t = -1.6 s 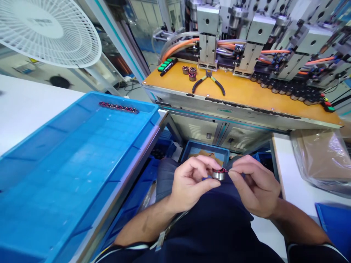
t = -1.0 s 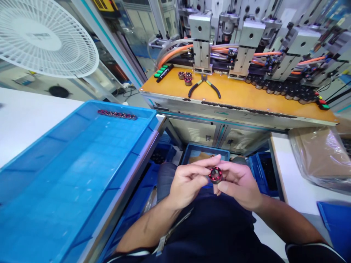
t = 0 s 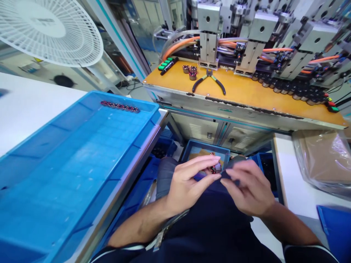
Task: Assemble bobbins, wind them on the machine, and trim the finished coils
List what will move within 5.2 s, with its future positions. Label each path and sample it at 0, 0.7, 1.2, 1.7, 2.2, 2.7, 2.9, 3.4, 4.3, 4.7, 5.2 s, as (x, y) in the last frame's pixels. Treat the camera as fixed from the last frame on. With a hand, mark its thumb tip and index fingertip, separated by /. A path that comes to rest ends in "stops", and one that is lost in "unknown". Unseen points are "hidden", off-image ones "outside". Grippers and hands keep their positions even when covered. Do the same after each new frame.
red-wound stator coil: (216, 168) (212, 170) (209, 170) (187, 158) (183, 156) (196, 159) (193, 160) (193, 161) (194, 165) (198, 167) (197, 169)
green and black cutting pliers: (209, 80) (209, 80) (209, 80) (209, 79) (236, 113) (219, 187) (215, 185) (213, 185) (223, 182) (218, 186) (215, 184)
left hand: (218, 177)/(222, 164) (215, 178)/(219, 170) (208, 181)/(216, 177) (188, 165)/(188, 160) (182, 165)/(182, 159) (192, 167)/(196, 160) (190, 169)/(193, 162) (190, 169)/(193, 163) (192, 176)/(175, 168) (194, 179)/(178, 169) (192, 179)/(178, 169)
right hand: (224, 180)/(223, 179) (237, 185)/(227, 180) (220, 169)/(226, 182) (192, 87)/(210, 72) (237, 130)/(232, 111) (224, 207)/(214, 173) (222, 206)/(210, 173) (221, 203)/(206, 174) (230, 201)/(219, 174) (229, 209)/(214, 177) (224, 206)/(209, 176)

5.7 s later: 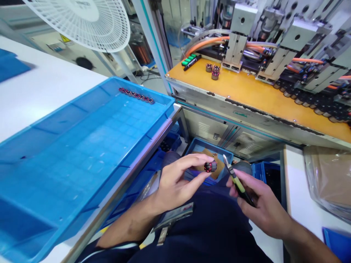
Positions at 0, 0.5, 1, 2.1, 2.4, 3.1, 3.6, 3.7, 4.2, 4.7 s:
red-wound stator coil: (210, 167) (168, 169) (145, 111) (155, 103) stops
green and black cutting pliers: (236, 181) (260, 88) (259, 92) (256, 90) (257, 91) stops
copper-wound stator coil: (209, 67) (209, 67) (209, 67) (209, 67) (204, 64) (199, 73) (189, 76) (188, 78) (173, 141) (199, 169)
left hand: (206, 177)/(206, 163) (167, 168)/(171, 161) (148, 105)/(148, 105) (210, 77)/(205, 54) (208, 58)/(202, 53) (198, 64)/(195, 63) (198, 80)/(185, 61) (196, 81)/(182, 60) (183, 148)/(162, 120) (206, 175)/(185, 143)
right hand: (237, 198)/(227, 175) (259, 96)/(263, 84) (278, 84)/(292, 67) (257, 93)/(258, 93) (256, 92)/(258, 92) (256, 93)/(258, 90) (208, 86)/(207, 74) (196, 87)/(195, 78) (201, 123)/(188, 101) (224, 207)/(218, 208)

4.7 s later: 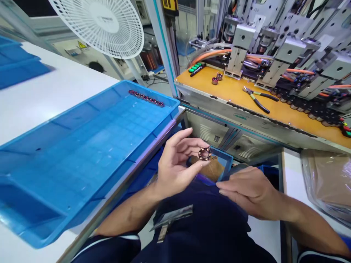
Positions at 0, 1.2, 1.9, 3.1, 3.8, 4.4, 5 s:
copper-wound stator coil: (205, 154) (221, 165) (224, 173) (227, 181) (224, 181) (224, 180) (227, 173)
left hand: (209, 164)/(195, 132) (218, 176)/(226, 162) (222, 183)/(227, 170) (228, 196)/(235, 174) (229, 199)/(227, 181) (226, 195)/(228, 179) (225, 181)/(227, 172)
right hand: (224, 191)/(219, 193) (232, 170)/(232, 174) (234, 175)/(242, 180) (234, 181)/(235, 189) (243, 193)/(242, 189) (236, 186)/(233, 185) (239, 176)/(236, 180)

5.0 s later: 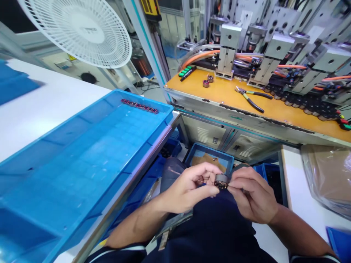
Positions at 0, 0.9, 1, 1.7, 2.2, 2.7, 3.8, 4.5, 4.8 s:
copper-wound stator coil: (221, 182) (220, 179) (220, 180) (221, 180) (224, 186) (216, 177) (223, 171) (221, 174) (218, 174)
left hand: (220, 191)/(222, 180) (215, 196)/(217, 177) (215, 209)/(210, 185) (218, 202)/(208, 183) (224, 197)/(222, 185) (218, 195)/(211, 176) (227, 183)/(228, 165) (223, 182)/(230, 175) (217, 183)/(225, 179)
right hand: (233, 185)/(231, 190) (231, 184)/(229, 186) (235, 180)/(232, 182) (238, 180)/(232, 186) (238, 189)/(233, 194) (229, 179)/(228, 185) (227, 179)/(225, 176) (245, 176)/(240, 168) (239, 155)/(239, 167)

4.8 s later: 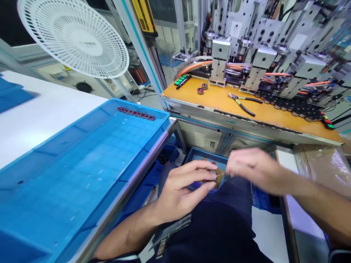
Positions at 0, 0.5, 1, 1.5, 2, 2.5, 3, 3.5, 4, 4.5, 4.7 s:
green and black cutting pliers: (242, 102) (238, 101) (226, 179) (219, 185) (220, 183) (222, 187) (220, 187) (226, 177) (247, 99) (244, 98) (243, 98)
copper-wound stator coil: (212, 175) (198, 165) (198, 158) (201, 162) (201, 163) (203, 169) (202, 169) (198, 167) (122, 134) (143, 123) (141, 125)
left hand: (212, 184)/(217, 179) (198, 173)/(203, 168) (198, 166)/(201, 160) (200, 171)/(204, 164) (200, 171)/(204, 166) (199, 179)/(187, 167) (198, 179)/(189, 167) (195, 178)/(192, 164) (133, 132)/(127, 133) (147, 125)/(145, 118) (155, 121)/(153, 118)
right hand: (229, 156)/(231, 167) (236, 109)/(242, 105) (227, 196)/(221, 171) (224, 208)/(215, 175) (221, 200)/(210, 182) (234, 214)/(226, 180) (231, 215)/(222, 180) (230, 198)/(219, 174) (246, 106)/(251, 95) unknown

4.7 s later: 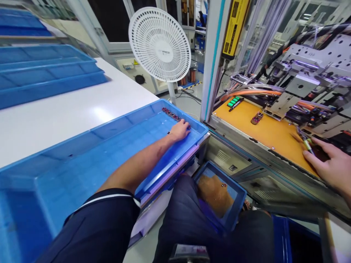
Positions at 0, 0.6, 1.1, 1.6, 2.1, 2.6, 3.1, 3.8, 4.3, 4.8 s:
green and black cutting pliers: (308, 145) (311, 144) (307, 143) (308, 144) (305, 148) (309, 150) outside stops
copper-wound stator coil: (179, 132) (171, 135) stops
red-wound stator coil: (255, 120) (255, 120) (255, 120) (255, 120) (255, 120) (261, 134) (261, 235) (280, 260) (277, 260) outside
left hand: (191, 132)/(190, 127) (177, 122)/(176, 119) (179, 131)/(179, 127) (188, 124)/(187, 121) (231, 126)/(231, 117) (267, 140)/(257, 112) (271, 252)/(270, 202) outside/(281, 230) outside/(282, 232) outside
right hand: (306, 152)/(312, 140) (306, 151)/(311, 141) (304, 152)/(312, 142) (306, 153)/(312, 141) (303, 152)/(305, 145) (304, 154)/(303, 148) (330, 246)/(316, 227) outside outside outside

